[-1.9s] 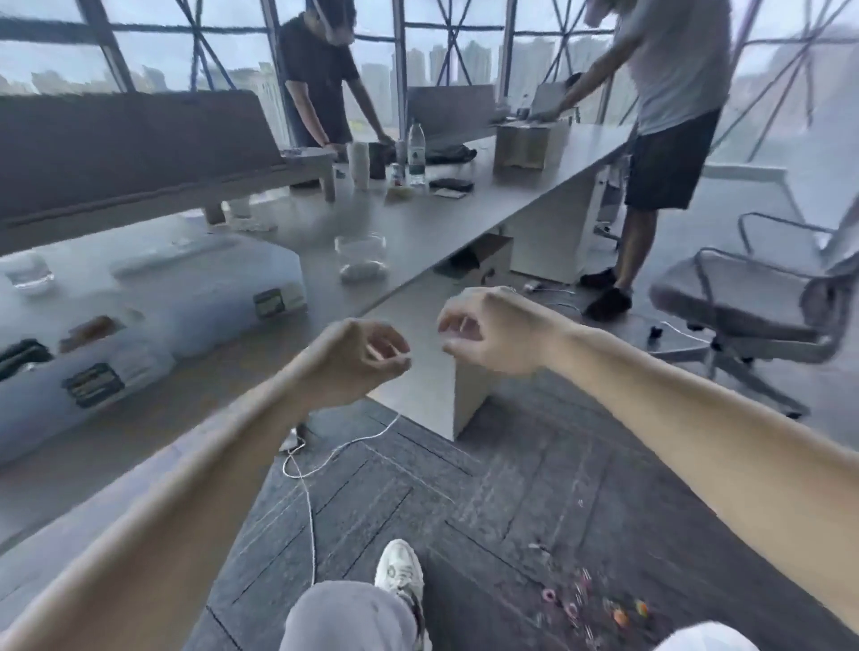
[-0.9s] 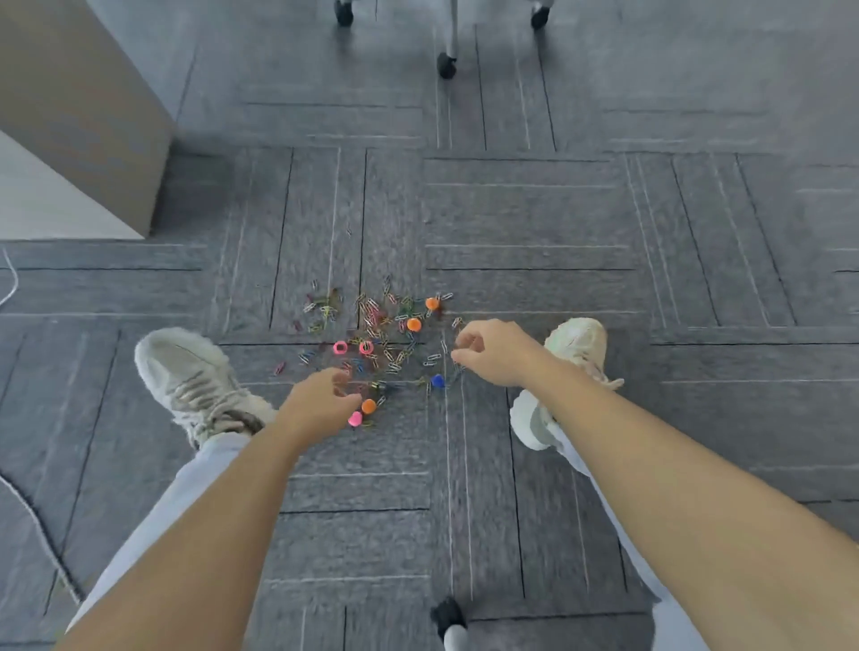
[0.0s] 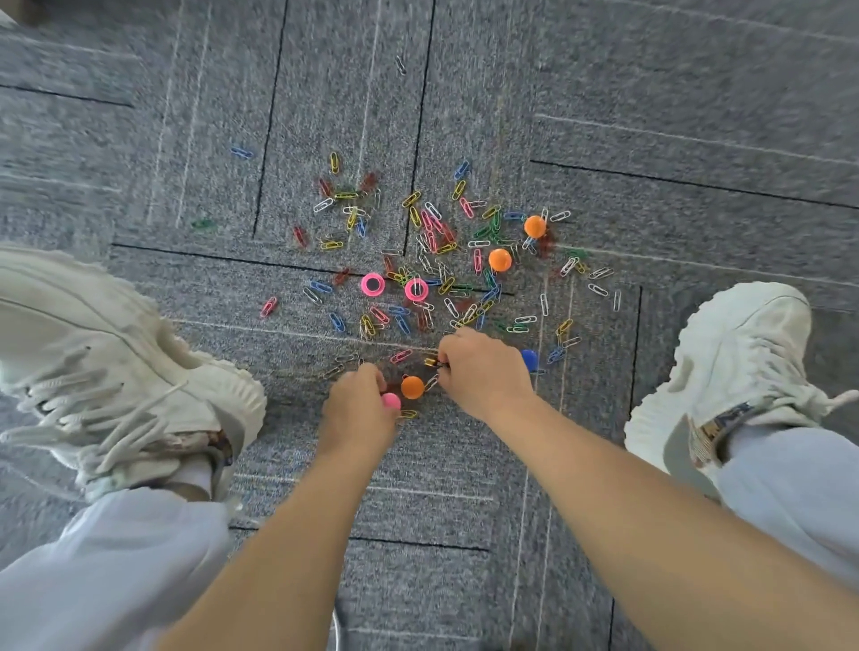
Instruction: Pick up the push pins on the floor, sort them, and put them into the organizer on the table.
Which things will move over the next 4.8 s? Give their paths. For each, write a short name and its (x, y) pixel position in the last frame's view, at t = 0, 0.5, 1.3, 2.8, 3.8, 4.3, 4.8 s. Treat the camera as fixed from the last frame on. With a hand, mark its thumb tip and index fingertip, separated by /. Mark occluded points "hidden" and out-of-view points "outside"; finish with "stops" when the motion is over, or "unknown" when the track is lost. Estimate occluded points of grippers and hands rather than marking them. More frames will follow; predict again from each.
blue round push pin: (529, 360) (522, 355) hidden (569, 278) (583, 281) (559, 280) (577, 255)
pink round push pin: (391, 401) (416, 391) hidden hidden hidden hidden hidden
orange round push pin: (412, 387) (412, 387) (412, 387) (480, 357) (510, 371) (496, 328) (482, 283)
orange round push pin: (499, 259) (499, 259) (499, 259) hidden (585, 263) (564, 261) (584, 239)
left hand: (392, 392)/(381, 384) (418, 383)/(413, 371) (441, 375)/(439, 380) (486, 358)/(464, 364) (512, 355)/(488, 342) (522, 378)/(502, 373) (510, 315)/(492, 306)
right hand: (443, 358)/(445, 356) (510, 365)/(505, 347) (525, 256)/(520, 258) (556, 259)/(546, 258) (562, 251)/(558, 269) (553, 244)/(541, 265) (569, 213)/(561, 237)

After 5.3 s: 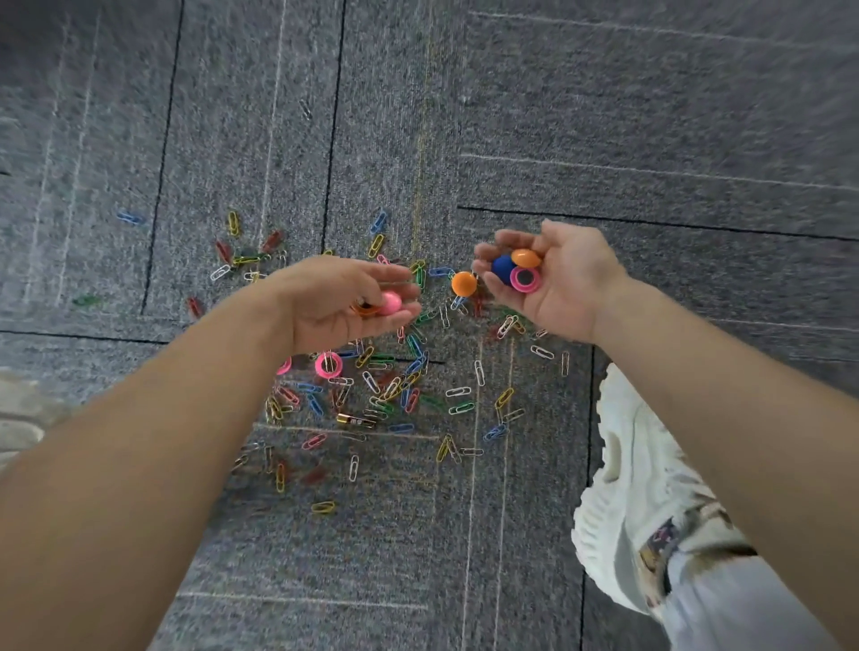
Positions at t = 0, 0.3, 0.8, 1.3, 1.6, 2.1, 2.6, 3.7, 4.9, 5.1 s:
blue round push pin: (503, 267) (497, 275) (483, 288) (468, 302) (465, 302) hidden hidden hidden hidden hidden
orange round push pin: (463, 283) (463, 283) (459, 279) (454, 285) (450, 288) (449, 305) (448, 323) hidden hidden hidden
pink round push pin: (327, 364) (327, 364) (327, 364) (327, 364) (327, 364) (327, 364) (327, 364) (327, 364) (427, 381) (425, 348)
left hand: (391, 309)/(411, 282) (391, 310)/(410, 286) (288, 297)/(307, 310) (267, 296)/(287, 301) (268, 318)/(290, 328) (277, 318)/(282, 322) (293, 357)/(273, 358) (364, 329)/(346, 359) (438, 383)/(417, 389) (426, 351)/(404, 354)
right hand: (537, 231)/(498, 241) (506, 270)/(489, 255) (436, 284)/(476, 272) (429, 270)/(452, 287) (443, 279)/(421, 291) (431, 284)/(441, 296) (409, 296)/(411, 327) (366, 341)/(383, 359) (441, 341)/(462, 359) (427, 340)/(438, 364)

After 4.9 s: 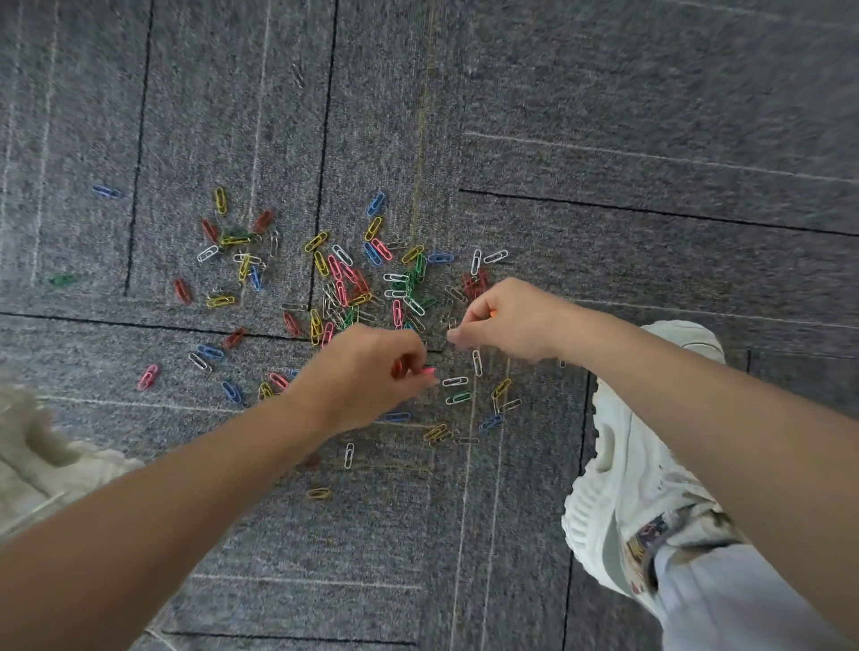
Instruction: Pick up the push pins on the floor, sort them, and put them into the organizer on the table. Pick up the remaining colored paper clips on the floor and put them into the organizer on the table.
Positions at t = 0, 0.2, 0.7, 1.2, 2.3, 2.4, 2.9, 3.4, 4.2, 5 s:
pink round push pin: (425, 373) (424, 341) (413, 345) (400, 306) hidden hidden hidden hidden hidden hidden
left hand: (437, 375)/(415, 381) (426, 345)/(403, 346) (417, 345)/(403, 344) (409, 315)/(386, 324) unknown
right hand: (441, 332)/(461, 351) (427, 333)/(437, 357) (424, 341)/(429, 347) (451, 280)/(469, 291) unknown

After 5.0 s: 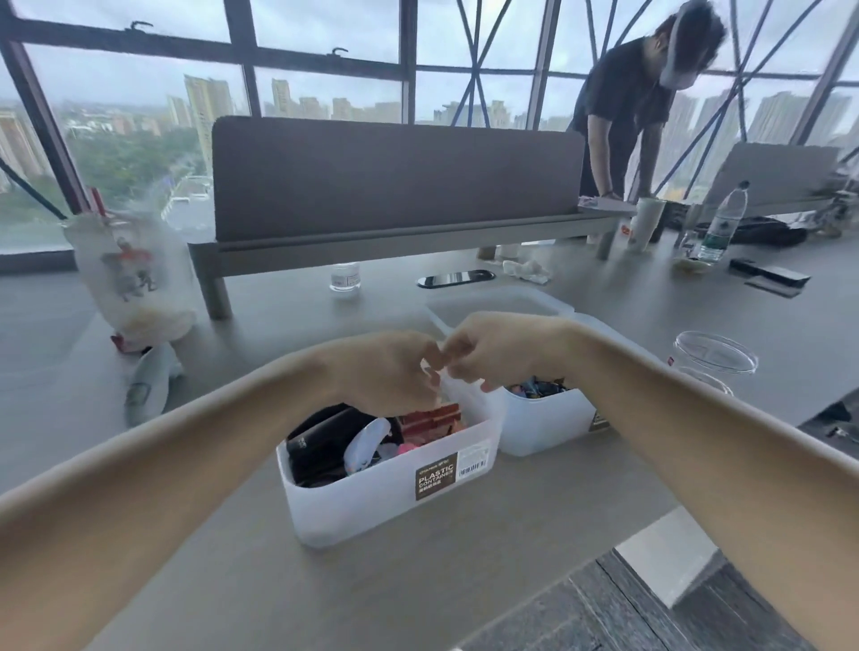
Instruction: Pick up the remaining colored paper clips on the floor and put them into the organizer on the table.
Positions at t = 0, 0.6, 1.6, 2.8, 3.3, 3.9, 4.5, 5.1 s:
left hand: (439, 389)/(450, 372) (691, 539)/(670, 543) outside outside outside outside outside outside
right hand: (443, 368)/(439, 375) (741, 530)/(727, 525) unknown

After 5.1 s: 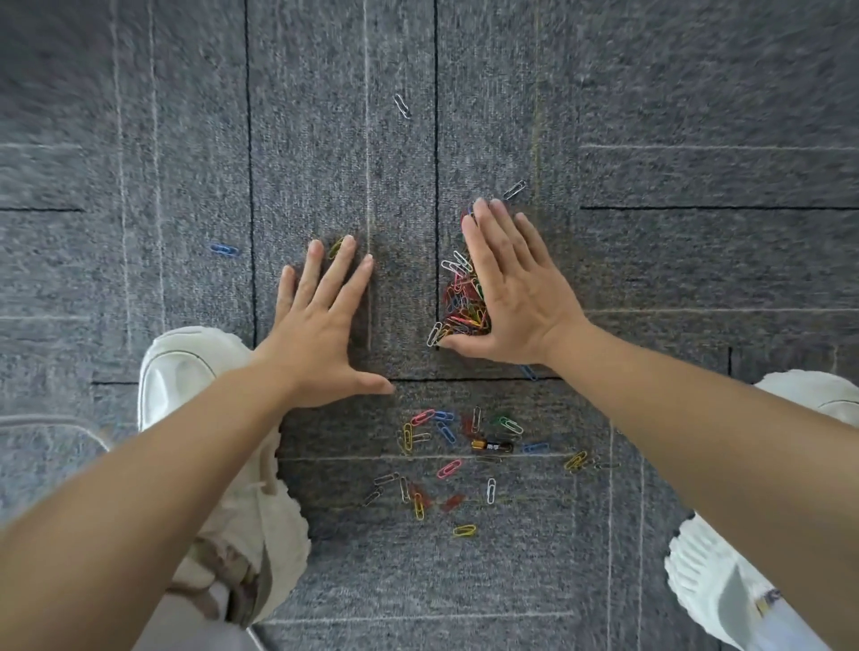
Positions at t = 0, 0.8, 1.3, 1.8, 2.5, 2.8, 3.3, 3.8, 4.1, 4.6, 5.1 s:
bunch of colored paper clips: (464, 298) (457, 308) (476, 319) (508, 249) (633, 322) (614, 317) (562, 329) (575, 305) (685, 191) hidden hidden
small black and gold clip: (491, 446) (491, 446) (491, 446) (491, 446) (493, 442) (494, 440) (496, 437) (491, 362) (444, 273) hidden hidden
left hand: (399, 391)/(371, 253) (394, 388)/(371, 256) (394, 387)/(369, 256) (424, 383)/(382, 266) (545, 341)/(480, 281) (527, 383)/(482, 321) (502, 438)/(493, 424) (494, 369)/(483, 364) (442, 286)/(427, 277) unknown
right hand: (440, 337)/(474, 219) (441, 359)/(446, 268) (428, 334)/(440, 328) (483, 242)/(511, 272) (618, 287)/(636, 304) (603, 277)/(604, 289) (564, 296)/(573, 309) (560, 274)/(593, 281) (665, 125)/(745, 120) unknown

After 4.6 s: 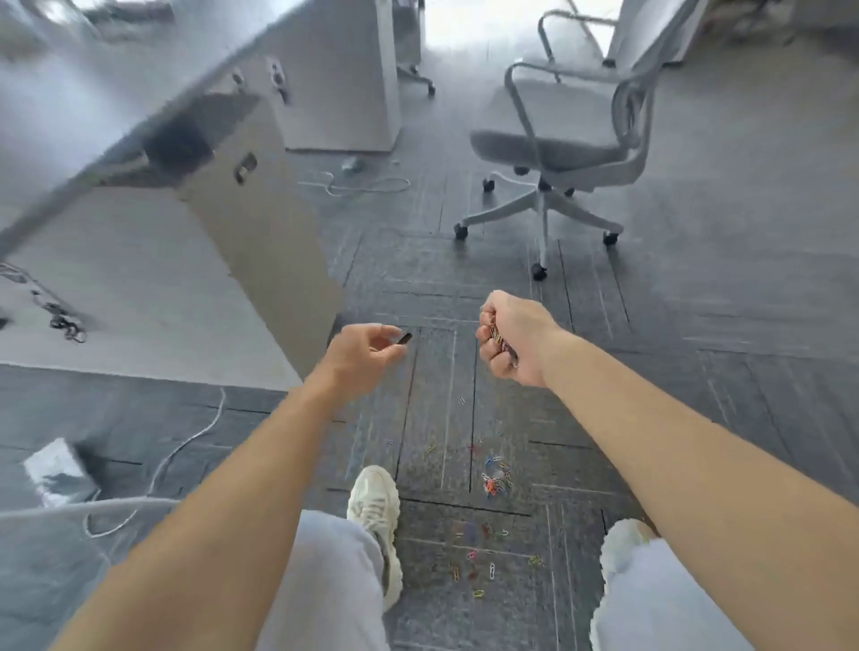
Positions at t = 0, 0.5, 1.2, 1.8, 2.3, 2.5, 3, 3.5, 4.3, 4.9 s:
bunch of colored paper clips: (501, 341) outside outside outside outside outside outside hidden hidden hidden
small black and gold clip: (404, 338) outside hidden hidden hidden hidden hidden hidden hidden hidden
left hand: (406, 349)/(405, 338) outside unknown
right hand: (487, 322)/(496, 318) outside unknown

